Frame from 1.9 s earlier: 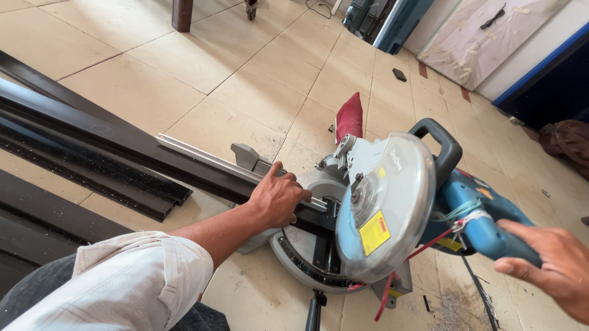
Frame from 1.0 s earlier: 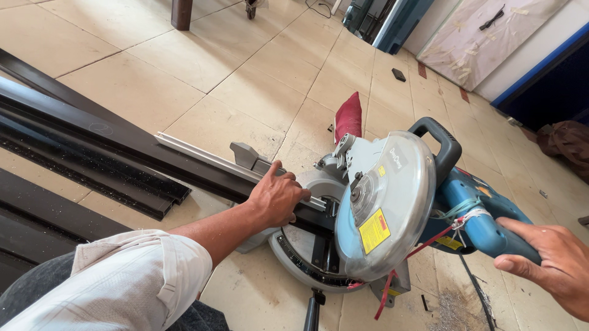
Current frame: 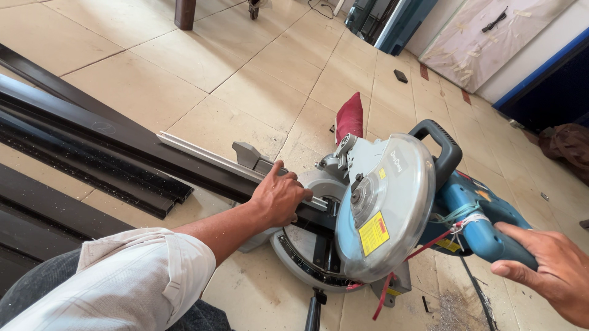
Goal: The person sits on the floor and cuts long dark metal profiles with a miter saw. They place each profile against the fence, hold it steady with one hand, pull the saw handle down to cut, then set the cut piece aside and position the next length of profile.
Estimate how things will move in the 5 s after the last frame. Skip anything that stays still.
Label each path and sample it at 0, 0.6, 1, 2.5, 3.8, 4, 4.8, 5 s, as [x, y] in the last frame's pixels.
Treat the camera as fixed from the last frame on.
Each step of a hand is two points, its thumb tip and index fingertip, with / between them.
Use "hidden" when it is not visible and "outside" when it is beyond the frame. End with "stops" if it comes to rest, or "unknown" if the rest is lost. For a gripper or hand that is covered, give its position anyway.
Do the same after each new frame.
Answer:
blue and grey miter saw: [377, 208] [376, 210] [374, 212] [372, 213] [386, 191] [393, 185] [399, 169] [398, 166]
long dark metal profile: [152, 152] [152, 152] [152, 152] [150, 152] [155, 154] [156, 153] [179, 164] [188, 166]
short silver aluminium strip: [238, 169] [239, 169] [238, 169] [237, 169] [239, 170] [242, 171] [249, 173] [253, 173]
left hand: [292, 221]/[308, 200] [293, 221]/[308, 200] [292, 221]/[308, 200] [292, 221]/[308, 200] [292, 221]/[307, 201] [293, 221]/[307, 200] [300, 223]/[314, 201] [304, 222]/[317, 200]
right hand: [486, 261]/[498, 247] [481, 268]/[491, 250] [477, 273]/[487, 249] [471, 276]/[484, 256] [558, 186]/[538, 175] [583, 175]/[569, 158] outside outside

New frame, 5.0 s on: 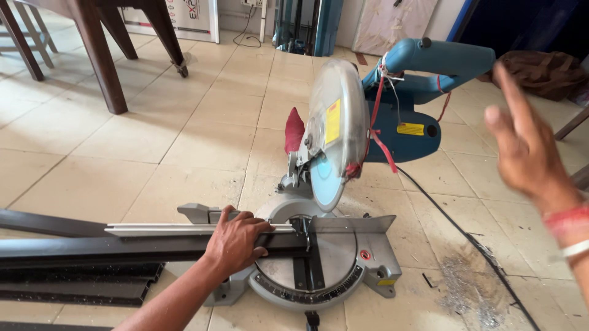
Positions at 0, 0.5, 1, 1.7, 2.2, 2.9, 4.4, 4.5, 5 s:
blue and grey miter saw: [336, 165] [336, 165] [337, 167] [343, 172] [354, 172] [356, 163] stops
long dark metal profile: [129, 250] [152, 243] [155, 236] [161, 228] [194, 220] [167, 220] [147, 245] [150, 233] [201, 189]
short silver aluminium strip: [198, 229] [275, 199] [279, 187] [275, 201] [345, 194] [290, 188] [324, 241] stops
left hand: [264, 254]/[270, 228] [273, 250]/[281, 224] [272, 250]/[283, 223] [275, 250]/[287, 224] [287, 237]/[296, 214] [291, 236]/[299, 211] [141, 220]/[140, 224] [139, 204]/[139, 211] [231, 204]/[205, 173]
right hand: [489, 115]/[506, 74] [386, 227]/[392, 210] [380, 221]/[383, 220] [389, 233]/[389, 232] [389, 218]/[392, 217] [344, 253]/[349, 226] [338, 312]/[334, 306] [340, 316]/[337, 302] [369, 321]/[372, 300]

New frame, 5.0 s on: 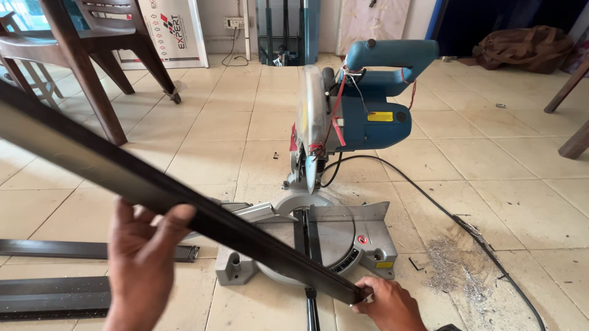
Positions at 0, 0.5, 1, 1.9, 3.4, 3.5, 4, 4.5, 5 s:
long dark metal profile: [170, 200] [427, 128] [451, 133] [362, 91] [182, 256] [180, 256] [177, 251] [177, 229] [165, 221]
short silver aluminium strip: [247, 214] [247, 214] [247, 214] [247, 214] [247, 214] [189, 197] [163, 204] [174, 205] [167, 200]
left hand: [184, 208]/[161, 184] [453, 190]/[409, 146] [471, 186]/[431, 149] [345, 41]/outside [196, 265]/[210, 241] [214, 243]/[219, 224] [238, 220]/[254, 201] [254, 222]/[275, 211] [255, 218]/[276, 207]
right hand: [353, 309]/[357, 290] [381, 292]/[386, 282] [383, 286]/[389, 278] [346, 298]/[346, 280] [357, 264]/[356, 239] [355, 263]/[354, 238] [350, 264]/[350, 241] [319, 249]/[324, 229] [301, 241]/[306, 222]

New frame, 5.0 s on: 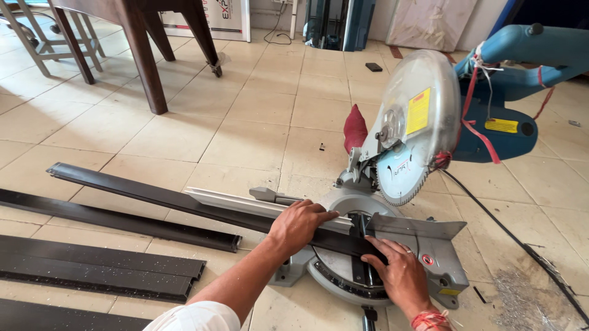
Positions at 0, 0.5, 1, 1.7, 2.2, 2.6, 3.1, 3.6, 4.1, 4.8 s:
long dark metal profile: [216, 211] [205, 216] [201, 216] [192, 216] [209, 219] [214, 218] [213, 220] [217, 219] [213, 219] [222, 218]
short silver aluminium strip: [262, 209] [259, 213] [259, 211] [261, 206] [282, 204] [291, 203] [285, 199] [290, 196] [294, 196] [311, 202]
left hand: [313, 222]/[338, 213] [313, 225]/[336, 217] [316, 219]/[330, 213] [322, 231]/[321, 214] [319, 242]/[332, 230] [317, 242]/[331, 229] [316, 241]/[327, 226] [321, 221]/[329, 222] [332, 221]/[344, 224] [322, 241]/[335, 224]
right hand: [363, 257]/[369, 234] [368, 257]/[367, 232] [358, 247]/[360, 227] [353, 245]/[361, 224] [353, 247]/[370, 228] [361, 242]/[388, 233] [357, 242]/[374, 229] [356, 242]/[374, 230] [355, 242]/[372, 229] [364, 242]/[380, 226]

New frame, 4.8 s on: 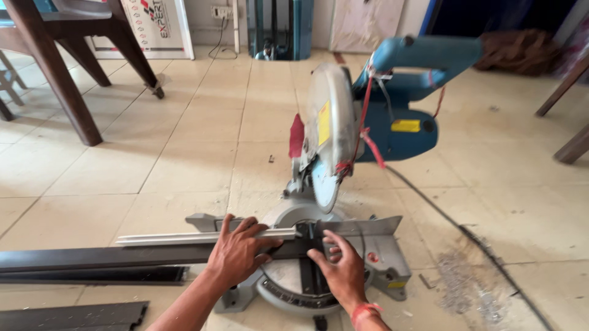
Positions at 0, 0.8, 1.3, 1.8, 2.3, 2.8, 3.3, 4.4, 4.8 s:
blue and grey miter saw: [329, 173] [333, 173] [339, 201] [338, 208] [338, 210] [342, 210] [340, 212] [339, 194] [341, 186]
long dark metal profile: [156, 255] [141, 256] [119, 257] [111, 255] [114, 256] [119, 256] [119, 256] [118, 258] [124, 256]
right hand: [312, 253]/[327, 234] [433, 62]/[443, 54] [444, 179]/[458, 177] [444, 203]/[456, 194] [446, 204]/[459, 195] [447, 209]/[461, 195] [442, 215]/[452, 196] [406, 142]/[416, 143] [414, 121]/[435, 130]

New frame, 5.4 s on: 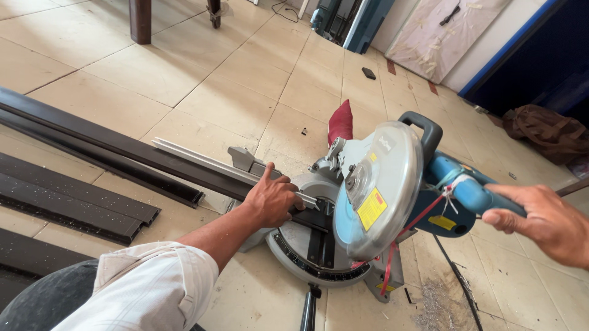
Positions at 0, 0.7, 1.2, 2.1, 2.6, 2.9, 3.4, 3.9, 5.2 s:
blue and grey miter saw: [370, 196] [365, 203] [364, 205] [361, 209] [360, 211] [359, 211] [360, 211] [368, 201] [366, 203]
right hand: [482, 216]/[494, 217] [461, 240]/[474, 235] [459, 241]/[477, 238] [449, 255]/[470, 251] [447, 259]/[462, 242] [446, 259]/[460, 245] [445, 257]/[461, 250] [473, 235]/[480, 229] [462, 240]/[478, 238]

